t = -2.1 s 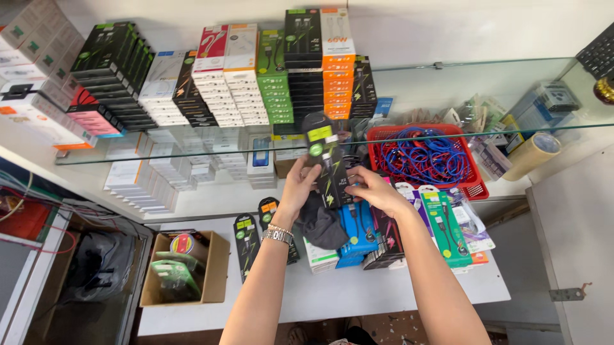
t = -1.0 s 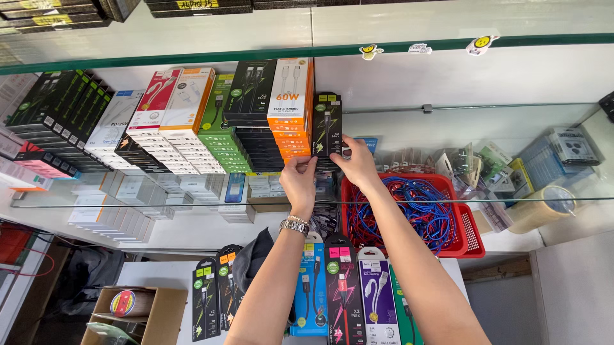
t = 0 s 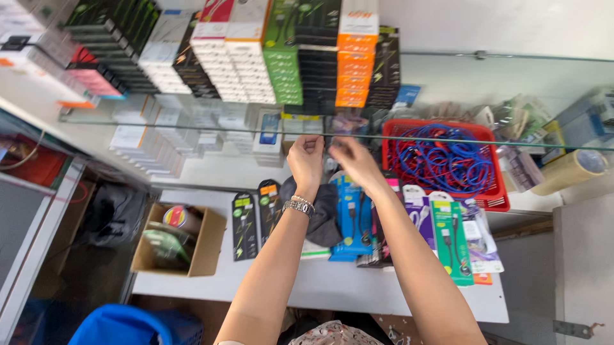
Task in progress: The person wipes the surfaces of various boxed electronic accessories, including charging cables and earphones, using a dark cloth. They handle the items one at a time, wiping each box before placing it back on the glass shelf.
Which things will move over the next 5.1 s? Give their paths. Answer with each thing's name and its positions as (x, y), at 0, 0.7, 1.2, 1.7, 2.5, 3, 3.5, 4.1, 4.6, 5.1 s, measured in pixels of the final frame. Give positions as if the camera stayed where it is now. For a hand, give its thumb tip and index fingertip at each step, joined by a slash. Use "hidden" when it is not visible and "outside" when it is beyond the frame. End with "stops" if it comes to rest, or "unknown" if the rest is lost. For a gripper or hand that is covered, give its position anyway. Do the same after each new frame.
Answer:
black cable box with green label: (245, 226) (245, 226) (241, 218) (242, 195) (273, 181) (268, 181) (261, 177) (273, 181) (332, 154) (388, 85)
dark gray cloth: (321, 216) (321, 216) (321, 216) (297, 207) (289, 187) (306, 172) (303, 197) (313, 206) (323, 228) (323, 228)
left hand: (320, 137)/(318, 140) (246, 226)/(240, 225) (246, 226)/(236, 225) (248, 197)/(247, 190) (279, 196)/(279, 182) (277, 181)/(277, 170) (246, 169)/(252, 163) (260, 166)/(267, 160) (326, 149)/(320, 137) (369, 113)/(363, 99)
right hand: (332, 151)/(336, 138) (246, 225)/(247, 217) (250, 237)/(250, 228) (304, 218)/(301, 184) (301, 165)/(302, 148) (309, 154)/(310, 134) (295, 187)/(302, 169) (304, 216)/(311, 195) (344, 183)/(345, 166) (392, 102)/(401, 86)

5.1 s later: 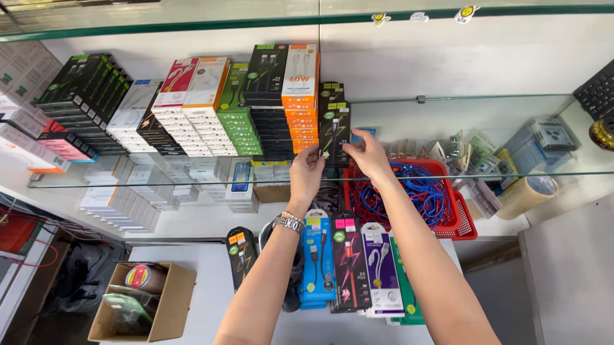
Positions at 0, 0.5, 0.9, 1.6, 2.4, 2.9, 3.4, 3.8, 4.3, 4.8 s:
black cable box with green label: (335, 133) (334, 100) (334, 97) (326, 110) stops
black cable box with orange label: (242, 257) (242, 257) (242, 257) (242, 257) (220, 252) (199, 236) (209, 249) (187, 257) (198, 275) (204, 296)
dark gray cloth: (291, 273) (291, 273) (291, 273) (291, 273) (279, 255) (234, 232) (256, 215) (249, 215) (278, 233) (266, 255)
left hand: (323, 158)/(317, 145) (322, 133)/(314, 134) (319, 131)/(314, 138) (247, 200)/(245, 202) (251, 250)/(221, 244) (217, 216)/(230, 210) (251, 233)/(249, 213) (234, 220)/(237, 204) (220, 242)/(215, 235) (224, 277)/(211, 263)
right hand: (344, 147)/(352, 131) (335, 138)/(339, 110) (333, 133)/(340, 103) (269, 228)/(278, 198) (283, 236)/(275, 216) (237, 260)/(226, 233) (241, 211)/(254, 186) (242, 232)/(248, 199) (269, 219)/(276, 205) (244, 241)/(260, 223)

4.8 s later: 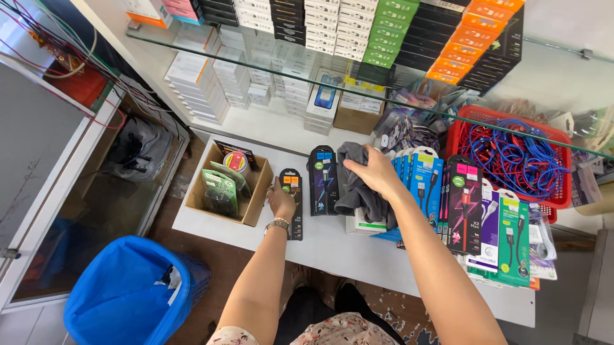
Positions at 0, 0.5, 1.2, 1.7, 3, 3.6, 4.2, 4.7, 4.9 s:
black cable box with blue label: (323, 180) (322, 176) (356, 144) (379, 117) (295, 195) (299, 206) stops
black and red data cable boxes: hidden hidden (361, 197) (361, 197) (361, 197) (355, 166) (370, 156) (457, 150) (472, 153)
dark gray cloth: (358, 183) (369, 184) (376, 151) (384, 119) (394, 145) (393, 147) (399, 144) (358, 112) (380, 128)
left hand: (287, 194)/(275, 177) (332, 184)/(303, 169) (343, 158)/(340, 140) (357, 136)/(356, 113) (286, 191)/(276, 178) (339, 184)/(304, 166) (334, 165)/(323, 157) (344, 152)/(332, 133) (343, 150)/(330, 134)
right hand: (345, 162)/(359, 150) (363, 160)/(371, 153) (375, 123)/(375, 109) (376, 112)/(380, 93) (391, 123)/(396, 116) (393, 129)/(397, 121) (402, 123)/(403, 115) (345, 124)/(351, 101) (365, 115)/(366, 102)

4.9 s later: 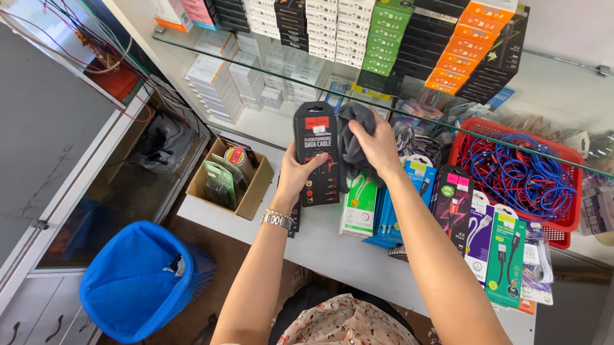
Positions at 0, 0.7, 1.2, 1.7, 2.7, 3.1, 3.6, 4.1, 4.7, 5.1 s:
black and red data cable boxes: (317, 153) (296, 140) (311, 146) (317, 161) (280, 133) (274, 137) (272, 140) (290, 142) (436, 123) (512, 104)
dark gray cloth: (355, 136) (374, 148) (353, 151) (310, 103) (335, 148) (320, 194) stops
left hand: (326, 155)/(316, 140) (280, 126)/(287, 117) (291, 127)/(295, 116) (301, 135)/(300, 122) (265, 115)/(273, 111) (267, 117)/(273, 112) (259, 112)/(271, 108) (278, 115)/(292, 111) (402, 144)/(405, 132) (466, 128)/(469, 118)
right hand: (345, 123)/(349, 111) (361, 129)/(366, 111) (340, 133)/(347, 116) (307, 137)/(304, 108) (329, 140)/(336, 129) (321, 144)/(306, 144) (297, 156)/(302, 136) (311, 167)/(322, 140) (426, 157)/(432, 136) (488, 148)/(489, 130)

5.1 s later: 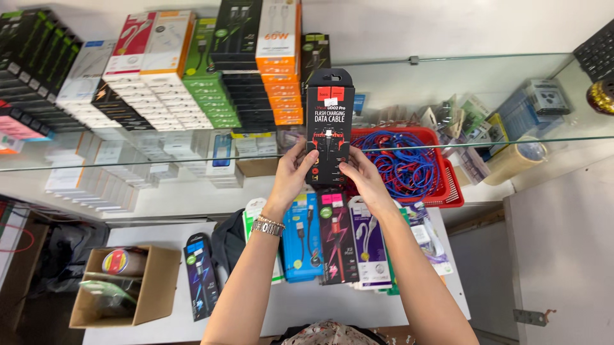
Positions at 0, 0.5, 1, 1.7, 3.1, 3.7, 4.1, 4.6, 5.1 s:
black cable box with blue label: (201, 277) (201, 277) (201, 277) (201, 277) (211, 274) (191, 227) (235, 193) (270, 173) (362, 109)
black and red data cable boxes: (329, 127) (356, 99) (342, 90) stops
left hand: (316, 153)/(319, 140) (341, 139)/(334, 130) (332, 129)/(331, 125) (318, 134)/(323, 131) (203, 279)/(200, 279) (187, 236)/(185, 223) (200, 209)/(206, 196) (266, 177)/(264, 161) (338, 123)/(331, 119)
right hand: (341, 163)/(340, 144) (363, 118)/(364, 116) (351, 105)/(351, 107) (356, 107)/(360, 97) (216, 289)/(228, 283) (210, 229)/(220, 228) (253, 201)/(252, 195) (290, 179)/(291, 167) (372, 125)/(368, 114)

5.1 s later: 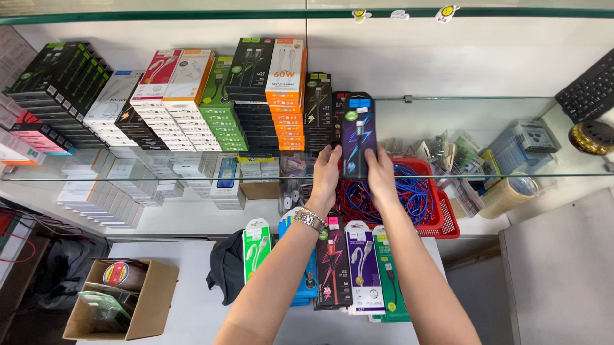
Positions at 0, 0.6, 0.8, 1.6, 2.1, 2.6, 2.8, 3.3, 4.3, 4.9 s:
black cable box with blue label: (359, 136) (341, 113) (341, 110) stops
dark gray cloth: (226, 266) (226, 266) (226, 266) (226, 266) (226, 266) (230, 265) (221, 268) (245, 251) (241, 218) (244, 215)
green and white cable box: (256, 249) (256, 249) (256, 249) (256, 249) (256, 249) (256, 249) (256, 249) (256, 249) (232, 248) (218, 237)
left hand: (337, 148)/(332, 144) (332, 139)/(341, 141) (331, 135)/(338, 130) (314, 154)/(328, 157) (225, 218)/(236, 212) (242, 264)/(226, 256) (225, 251)/(221, 252) (230, 230)/(236, 227) (230, 231)/(227, 219) (226, 243)/(223, 224)
right hand: (368, 151)/(365, 141) (349, 119)/(350, 119) (349, 115)/(349, 111) (370, 134)/(374, 126) (262, 214)/(266, 203) (237, 247)/(244, 238) (232, 268)/(233, 237) (249, 233)/(264, 196) (246, 209)/(261, 194) (246, 196)/(258, 183)

